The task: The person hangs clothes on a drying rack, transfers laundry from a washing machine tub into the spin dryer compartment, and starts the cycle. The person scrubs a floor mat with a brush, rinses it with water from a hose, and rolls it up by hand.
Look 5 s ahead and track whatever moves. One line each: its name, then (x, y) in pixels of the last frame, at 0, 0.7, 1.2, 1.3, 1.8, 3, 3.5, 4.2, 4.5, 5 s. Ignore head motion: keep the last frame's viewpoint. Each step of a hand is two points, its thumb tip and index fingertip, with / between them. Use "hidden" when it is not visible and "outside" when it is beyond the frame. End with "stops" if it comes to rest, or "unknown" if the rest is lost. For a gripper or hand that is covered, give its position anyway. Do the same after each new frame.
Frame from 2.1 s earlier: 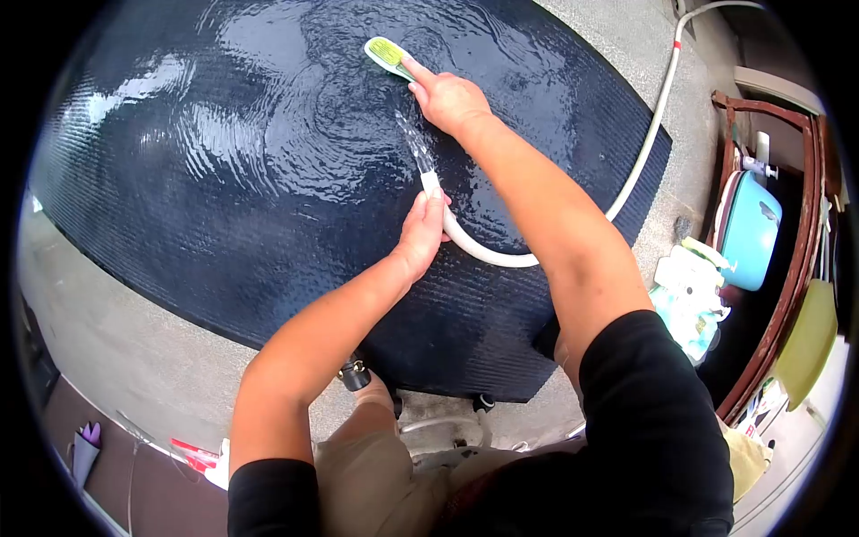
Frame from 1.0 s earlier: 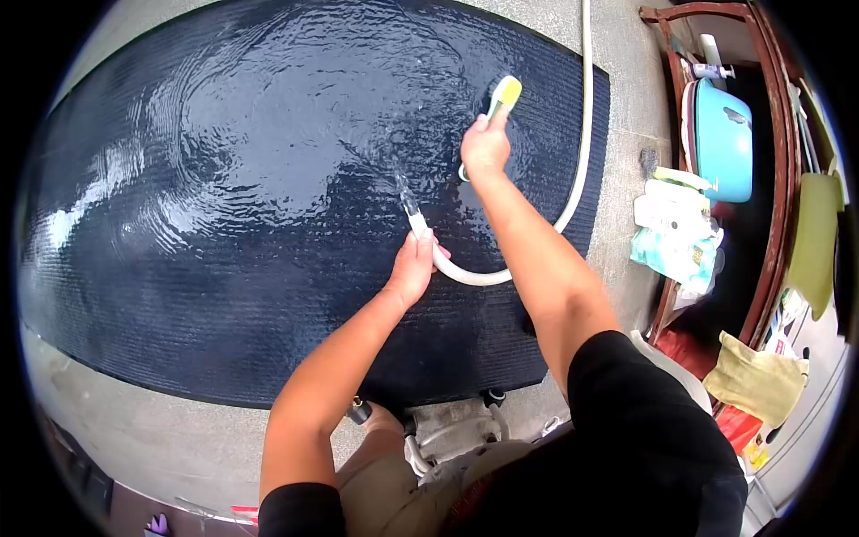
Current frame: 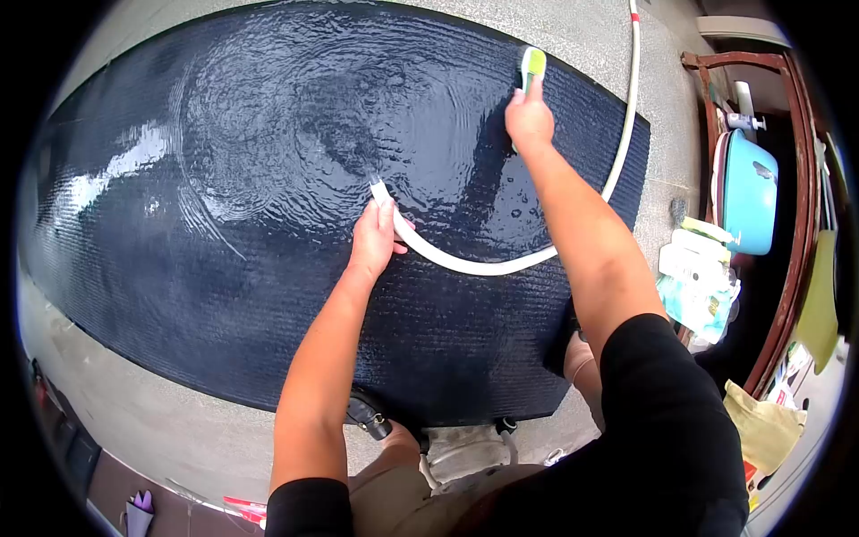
green and white scrub brush: (533, 74) (482, 43) (474, 60) (510, 70) (568, 102) (393, 131) (327, 106) (254, 194) (319, 45) (330, 19)
white water hose: (476, 268) (473, 267) (464, 277) (457, 283) (461, 286) (454, 285) (450, 287) (449, 283) (436, 280) (443, 281)
left hand: (389, 200)/(397, 210) (390, 202)/(398, 210) (375, 220)/(384, 231) (367, 235)/(377, 244) (368, 241)/(379, 247) (366, 239)/(378, 246) (370, 241)/(382, 248) (366, 237)/(378, 240) stops
right hand: (517, 93)/(538, 78) (471, 67)/(491, 47) (475, 88)/(481, 67) (497, 93)/(515, 76) (554, 119)/(571, 105) (406, 174)/(401, 138) (342, 144)/(339, 114) (288, 207)/(267, 198) (313, 68)/(323, 46) (331, 40)/(333, 23)

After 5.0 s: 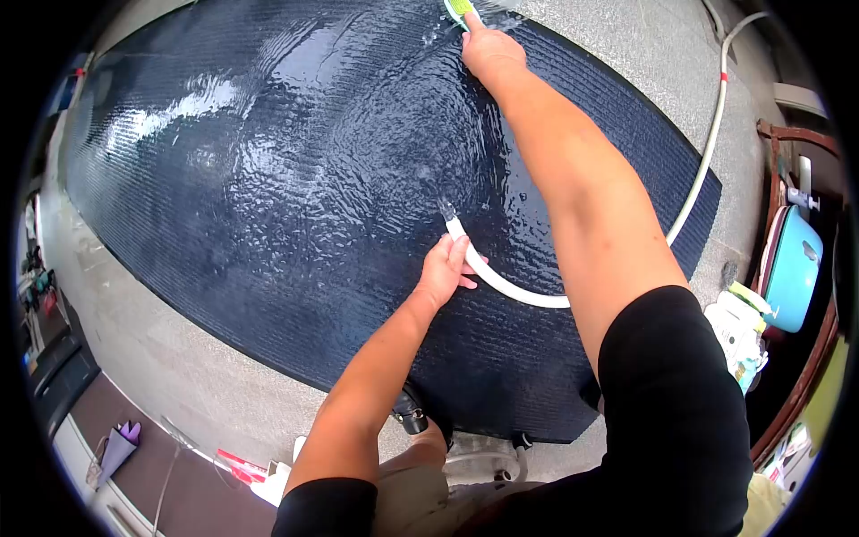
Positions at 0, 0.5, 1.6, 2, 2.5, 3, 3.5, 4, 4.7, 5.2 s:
green and white scrub brush: (463, 13) (504, 47) (463, 272) (394, 211) (378, 151) (392, 116) (391, 199) (359, 118) (319, 167) (297, 179)
white water hose: (523, 295) (538, 301) (465, 337) (465, 340) (461, 338) (460, 338) (480, 355) (458, 339) (420, 333) (402, 333)
left hand: (463, 237)/(470, 244) (463, 236)/(470, 244) (377, 321)/(388, 322) (375, 320)/(382, 321) (374, 318)/(383, 321) (374, 318)/(384, 320) (402, 320)/(404, 325) (374, 310)/(377, 318) (344, 321)/(356, 328) (320, 338)/(332, 343)
right hand: (463, 35)/(464, 18) (514, 76)/(513, 52) (485, 303)/(481, 266) (425, 237)/(411, 208) (402, 180)/(395, 149) (402, 149)/(406, 117) (423, 225)/(402, 198) (383, 143)/(373, 115) (325, 198)/(328, 167) (314, 209)/(311, 180)

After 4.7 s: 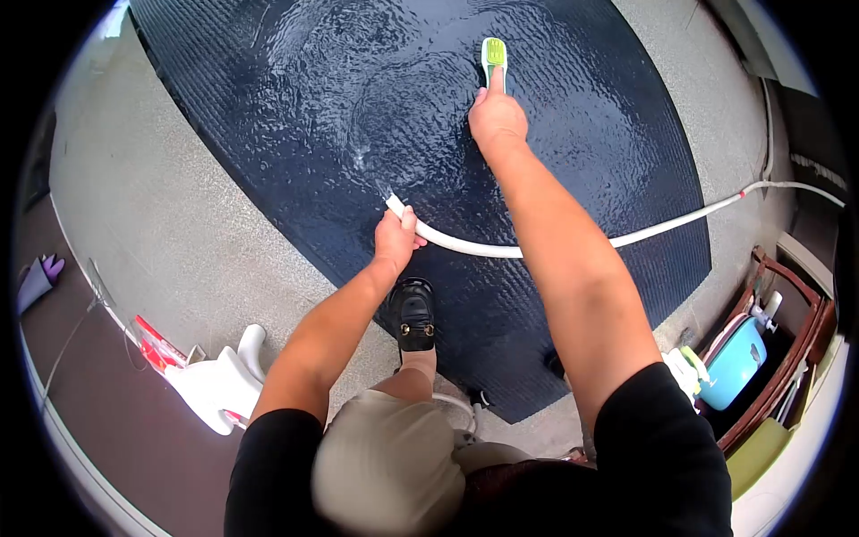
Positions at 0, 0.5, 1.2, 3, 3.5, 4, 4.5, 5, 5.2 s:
green and white scrub brush: (495, 64) (464, 59) (356, 99) (277, 180) (387, 99) (464, 45) (542, 3) (630, 40) (572, 80)
white water hose: (481, 250) (460, 244) (432, 251) (475, 233) (446, 225) (483, 213) (496, 203) stops
left hand: (410, 206)/(411, 220) (366, 213)/(371, 225) (367, 224)/(371, 235) (355, 217)/(354, 215) (378, 181)/(373, 196) (410, 155)/(400, 167) (428, 134)/(417, 147) stops
right hand: (484, 90)/(497, 70) (463, 91)/(472, 69) (367, 131)/(361, 106) (311, 189)/(284, 178) (409, 132)/(401, 104) (475, 78)/(476, 54) (527, 32)/(529, 17) (614, 56)/(620, 47) (588, 112)/(587, 88)

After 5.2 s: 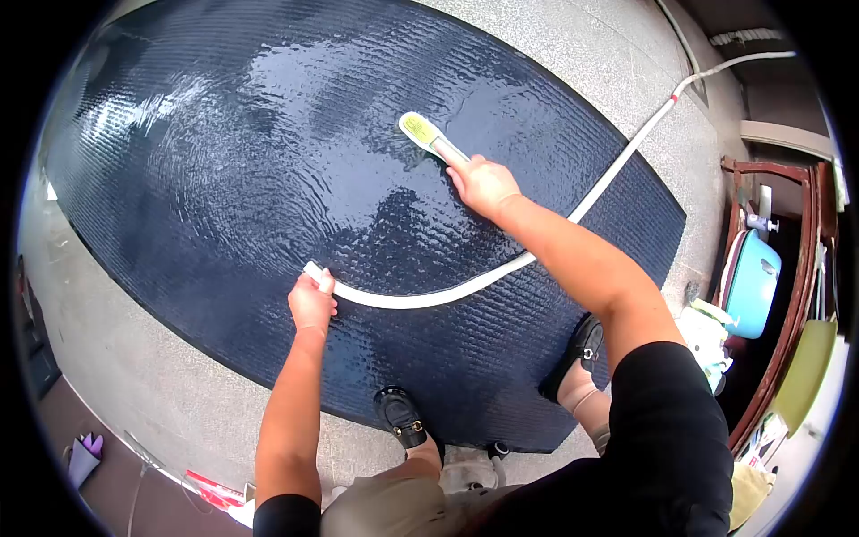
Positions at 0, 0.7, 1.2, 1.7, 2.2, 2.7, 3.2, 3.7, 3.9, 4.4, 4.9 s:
green and white scrub brush: (431, 138) (368, 61) (288, 147) (269, 124) (485, 71) (437, 205) (477, 338) (455, 359) (443, 371) (249, 352) (230, 389)
white water hose: (423, 301) (420, 288) (420, 288) (418, 285) (430, 283) (443, 300) (529, 363) (552, 380) (570, 398) (642, 469) (643, 464)
left hand: (328, 270)/(327, 283) (333, 242)/(328, 259) (331, 243)/(327, 257) (328, 239)/(327, 257) (329, 238)/(328, 256) (374, 247)/(366, 254) (443, 340)/(452, 331) (470, 382)/(466, 372) (460, 405)/(456, 392) (266, 396)/(242, 382) (310, 484)/(311, 477)
right hand: (463, 161)/(450, 136) (393, 81)/(384, 66) (320, 162)/(295, 144) (291, 125)/(284, 115) (490, 97)/(491, 73) (449, 256)/(464, 211) (482, 381)/(487, 356) (482, 385)/(478, 362) (481, 406)/(484, 382) (578, 456)/(594, 444) (599, 459)/(603, 440)

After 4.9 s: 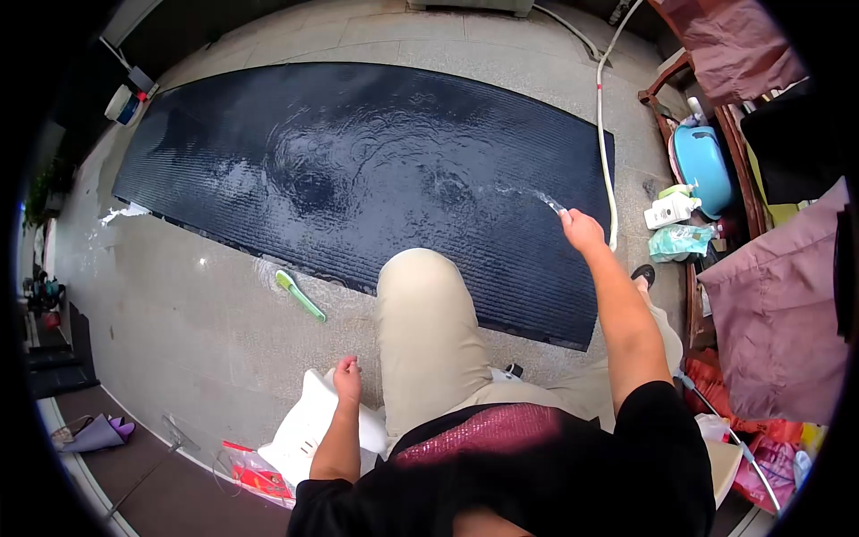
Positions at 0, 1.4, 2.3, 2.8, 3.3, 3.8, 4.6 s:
white water hose: (613, 222) (640, 198) (621, 244) (626, 174) (624, 212) (611, 220) (634, 193)
left hand: (352, 360)/(354, 356) (498, 315)/(484, 319) (476, 267)/(443, 264) (477, 261)/(444, 257) (475, 261)/(444, 258) stops
right hand: (561, 211)/(569, 217) (630, 219)/(634, 234) (568, 230)/(579, 244) (601, 181)/(608, 192) (566, 202)/(571, 212) (561, 216)/(567, 224) (559, 215)/(565, 222)

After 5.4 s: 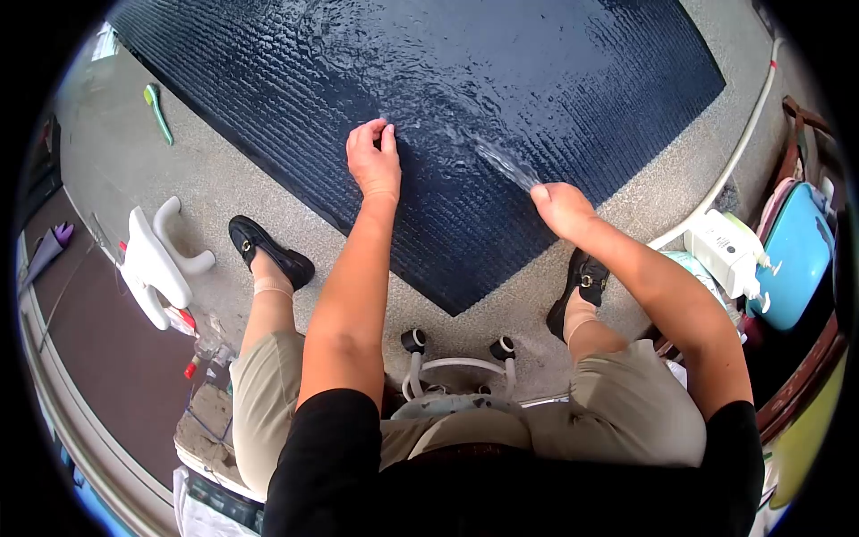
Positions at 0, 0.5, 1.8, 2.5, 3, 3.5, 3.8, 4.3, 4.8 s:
white water hose: (678, 231) (680, 227) (702, 228) (638, 212) (641, 205) (643, 212) (643, 218) (640, 212) (639, 205)
left hand: (391, 129)/(383, 124) (403, 105)/(401, 107) (432, 203)/(429, 198) (432, 256)/(407, 263) (432, 256)/(407, 265) (432, 255)/(407, 263) (431, 255)/(406, 263) (422, 255)/(400, 262) (422, 254)/(399, 262)
right hand: (536, 186)/(543, 203) (549, 170)/(548, 187) (599, 124)/(595, 152) (643, 101)/(632, 121) (654, 98)/(638, 115) (687, 116)/(670, 123) (689, 127)/(674, 132) (673, 117)/(654, 128) (652, 105)/(631, 122)

